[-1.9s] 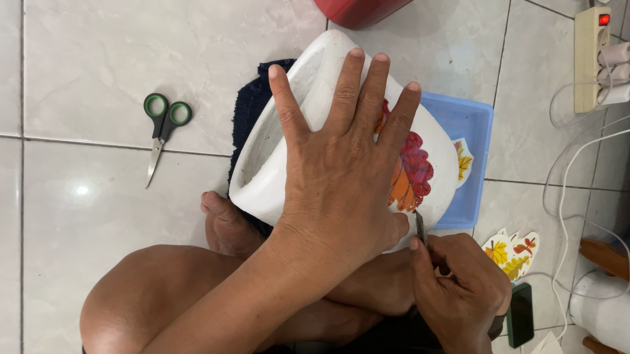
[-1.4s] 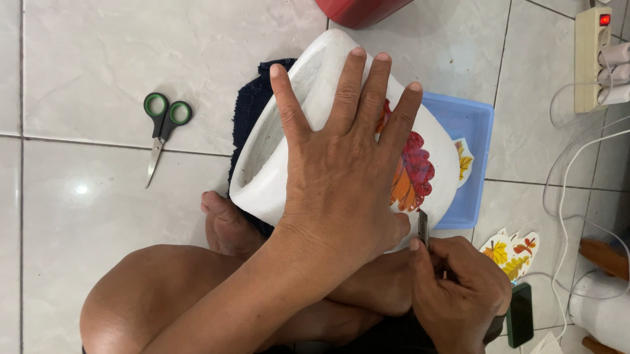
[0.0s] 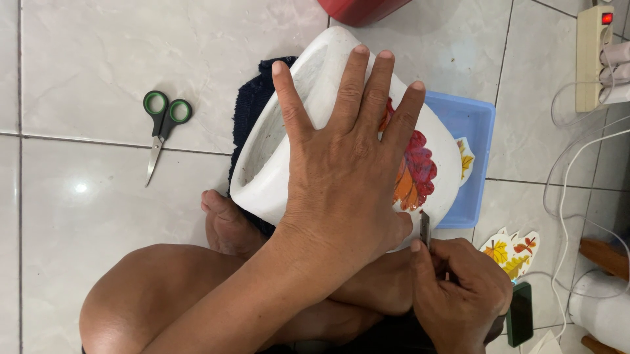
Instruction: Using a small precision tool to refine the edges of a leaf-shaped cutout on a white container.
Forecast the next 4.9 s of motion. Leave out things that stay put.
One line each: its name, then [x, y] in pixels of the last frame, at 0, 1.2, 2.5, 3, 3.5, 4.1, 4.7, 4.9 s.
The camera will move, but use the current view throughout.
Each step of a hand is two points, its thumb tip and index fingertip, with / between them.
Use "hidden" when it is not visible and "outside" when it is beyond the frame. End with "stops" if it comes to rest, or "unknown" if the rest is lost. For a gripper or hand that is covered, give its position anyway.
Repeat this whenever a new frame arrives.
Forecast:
white pot with leaf decal: [348, 141] [348, 142] [349, 140] [363, 152] [369, 176] [363, 197] [353, 182] [381, 206]
small metal craft knife: [425, 238] [418, 248] [426, 245] [423, 274] [406, 292] [456, 235] [450, 228] [471, 227]
left hand: [406, 218]/[413, 88] [406, 218]/[413, 89] [408, 219]/[417, 88] [408, 221]/[425, 92] [322, 114]/[320, 129] [305, 206]/[312, 184] [315, 288]/[299, 226] [376, 134]/[368, 84]
right hand: [417, 248]/[427, 258] [411, 251]/[420, 261] [417, 250]/[427, 258] [417, 268]/[421, 274] [416, 277]/[420, 240] [468, 223]/[456, 208] [457, 215]/[437, 216] [458, 221]/[458, 210]

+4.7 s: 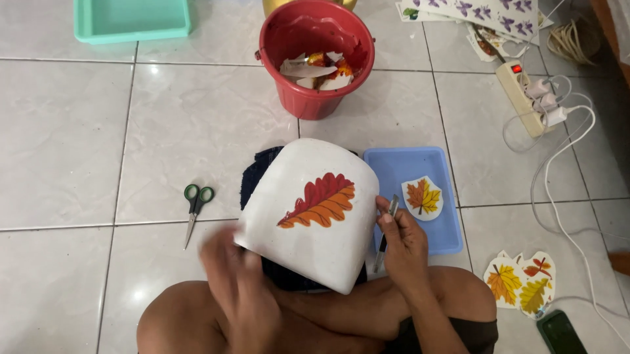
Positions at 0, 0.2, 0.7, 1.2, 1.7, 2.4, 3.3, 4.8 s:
white pot with leaf decal: [310, 212] [313, 217] [310, 206] [306, 202] [306, 200] [304, 200] [302, 200] [303, 173]
small metal craft knife: [387, 230] [400, 225] [377, 222] [382, 214] [381, 215] [384, 219] [374, 221] [354, 200]
left hand: [260, 255]/[248, 224] [288, 175]/[292, 154] [286, 165]/[302, 155] [283, 163]/[299, 153] [283, 161]/[298, 152] [282, 161]/[297, 151] [281, 163]/[297, 151] [275, 191]/[239, 148]
right hand: [387, 219]/[377, 224] [388, 223]/[389, 216] [375, 222]/[374, 211] [379, 217]/[379, 205] [378, 217]/[378, 206] [379, 220]/[379, 209] [376, 225]/[372, 215] [359, 197]/[357, 188]

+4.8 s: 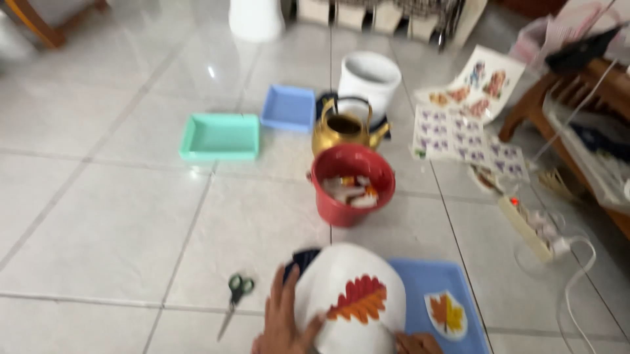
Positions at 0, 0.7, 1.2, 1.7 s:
white pot with leaf decal: [349, 303] [359, 335] stops
small metal craft knife: [396, 335] outside outside outside
left hand: [322, 320]/[295, 275] outside/[296, 305] stops
right hand: [400, 332]/[397, 322] outside/[411, 352] outside outside/[410, 350]

